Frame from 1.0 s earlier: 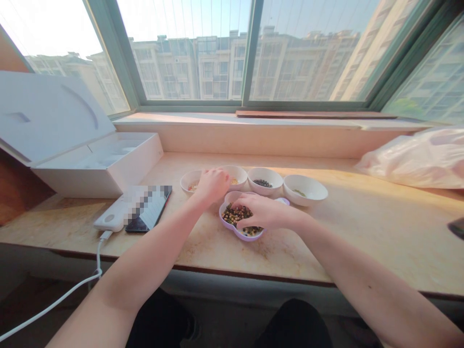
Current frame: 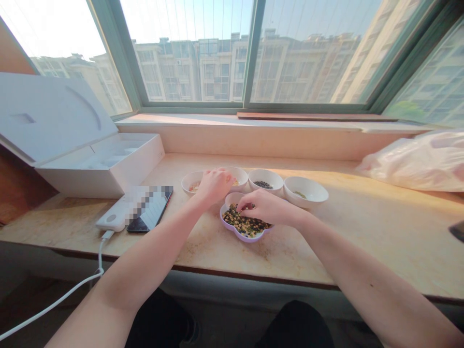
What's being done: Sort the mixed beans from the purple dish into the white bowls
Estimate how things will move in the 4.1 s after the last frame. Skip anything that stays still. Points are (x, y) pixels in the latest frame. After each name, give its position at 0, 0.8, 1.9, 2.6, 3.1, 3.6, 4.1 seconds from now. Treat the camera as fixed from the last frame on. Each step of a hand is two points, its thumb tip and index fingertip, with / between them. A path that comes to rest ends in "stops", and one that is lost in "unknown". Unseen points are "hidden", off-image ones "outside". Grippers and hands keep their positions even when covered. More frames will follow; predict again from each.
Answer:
left hand: (232, 179)/(231, 185) (248, 186)/(255, 185) (232, 178)/(229, 184) (232, 177)/(231, 181) (241, 183)/(250, 181) (245, 183)/(246, 187) (228, 177)/(228, 183)
right hand: (245, 213)/(237, 216) (243, 181)/(245, 194) (244, 231)/(242, 222) (247, 214)/(237, 217) (243, 194)/(243, 183) (247, 183)/(241, 182) (246, 218)/(238, 222)

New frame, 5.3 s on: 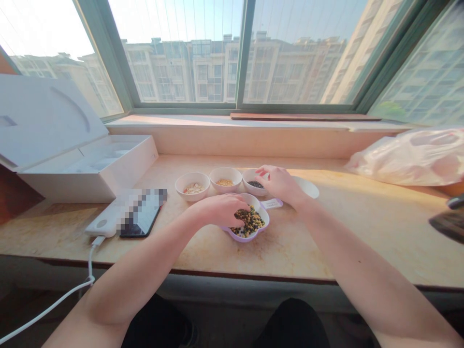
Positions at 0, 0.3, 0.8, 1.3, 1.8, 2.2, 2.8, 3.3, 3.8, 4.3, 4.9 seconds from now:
left hand: (241, 222)/(239, 223) (236, 213)/(247, 220) (236, 210)/(247, 219) (233, 185)/(238, 191) (224, 178)/(228, 179) (226, 179)/(229, 181) (226, 179)/(230, 180) (238, 179)/(245, 181) (239, 179)/(240, 184) (228, 180)/(224, 188) (231, 182)/(229, 190)
right hand: (256, 177)/(255, 176) (252, 180)/(252, 180) (251, 181)/(249, 182) (251, 188)/(243, 189) (228, 227)/(222, 216) (231, 217)/(225, 219) (232, 215)/(230, 217) (236, 182)/(238, 192) (237, 181)/(239, 193) (238, 236)/(240, 216) (246, 214)/(240, 219)

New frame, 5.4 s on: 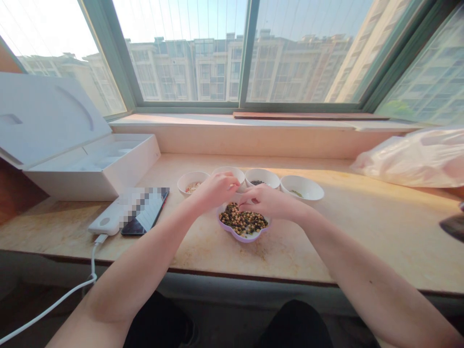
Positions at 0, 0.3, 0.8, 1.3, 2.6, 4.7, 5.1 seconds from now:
left hand: (235, 187)/(238, 194) (247, 212)/(252, 214) (246, 217)/(254, 223) (249, 214)/(251, 220) (228, 180)/(232, 183) (229, 178)/(226, 187) (228, 178)/(228, 186)
right hand: (242, 207)/(240, 212) (282, 173)/(279, 177) (300, 192)/(294, 192) (292, 185)/(291, 185) (236, 220)/(235, 225) (239, 226)/(238, 225) (242, 219)/(238, 224)

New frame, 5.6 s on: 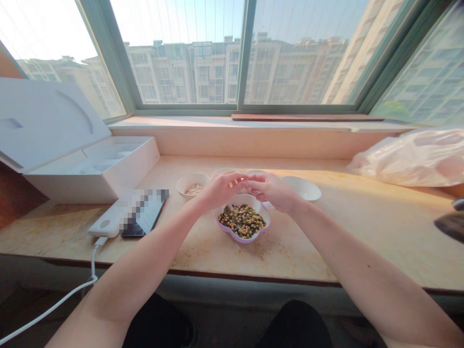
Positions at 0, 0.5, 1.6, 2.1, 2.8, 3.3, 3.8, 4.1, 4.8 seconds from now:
purple flower-shaped dish of mixed beans: (243, 219) (243, 219) (243, 224) (235, 235) (235, 235) (235, 236) (239, 226) (241, 220) (241, 220)
left hand: (246, 183)/(250, 182) (237, 178)/(241, 182) (230, 200)/(236, 208) (225, 204)/(234, 213) (226, 205)/(235, 214) (227, 206)/(234, 213) (230, 199)/(233, 207) (244, 196)/(248, 192) (236, 177)/(238, 182)
right hand: (240, 183)/(240, 188) (241, 187)/(236, 185) (259, 196)/(261, 201) (258, 203)/(261, 211) (255, 214)/(255, 216) (254, 216)/(262, 217) (251, 199)/(259, 203) (245, 196)/(257, 201) (239, 196)/(246, 201)

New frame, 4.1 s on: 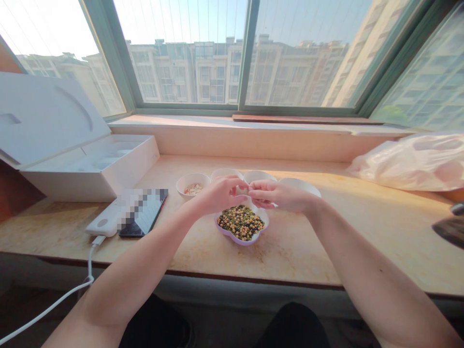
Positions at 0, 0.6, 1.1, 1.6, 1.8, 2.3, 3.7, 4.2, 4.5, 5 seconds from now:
left hand: (244, 196)/(248, 193) (236, 178)/(238, 182) (228, 177)/(228, 176) (232, 185)/(236, 188) (231, 189)/(229, 196) (223, 195)/(222, 199) (228, 179)/(230, 180) (234, 186)/(236, 192) stops
right hand: (245, 197)/(257, 202) (239, 197)/(246, 202) (241, 239)/(244, 234) (238, 225)/(239, 228) (234, 210)/(241, 216) (241, 185)/(250, 200) (263, 209)/(258, 210) (242, 214)/(236, 220) (240, 217)/(234, 223) (238, 216)/(236, 223)

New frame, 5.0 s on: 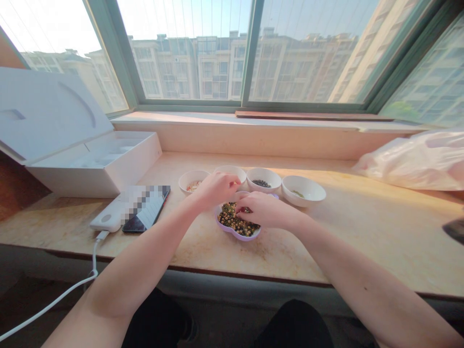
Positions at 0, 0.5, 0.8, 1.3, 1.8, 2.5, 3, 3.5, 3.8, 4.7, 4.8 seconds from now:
left hand: (236, 186)/(239, 192) (231, 203)/(234, 214) (231, 209)/(236, 218) (235, 208)/(233, 215) (238, 205)/(238, 211) (252, 184)/(248, 187) (239, 204)/(246, 211) (238, 208)/(237, 217) (239, 210)/(234, 215) (248, 183)/(243, 179) (247, 181)/(242, 177)
right hand: (240, 214)/(238, 220) (267, 175)/(262, 177) (265, 177)/(262, 177) (262, 179)/(259, 178) (259, 178)/(257, 178) (242, 187)/(240, 184) (261, 171)/(258, 175) (261, 176)/(259, 176) (259, 176)/(258, 176) (254, 174)/(246, 173) (250, 179)/(243, 177)

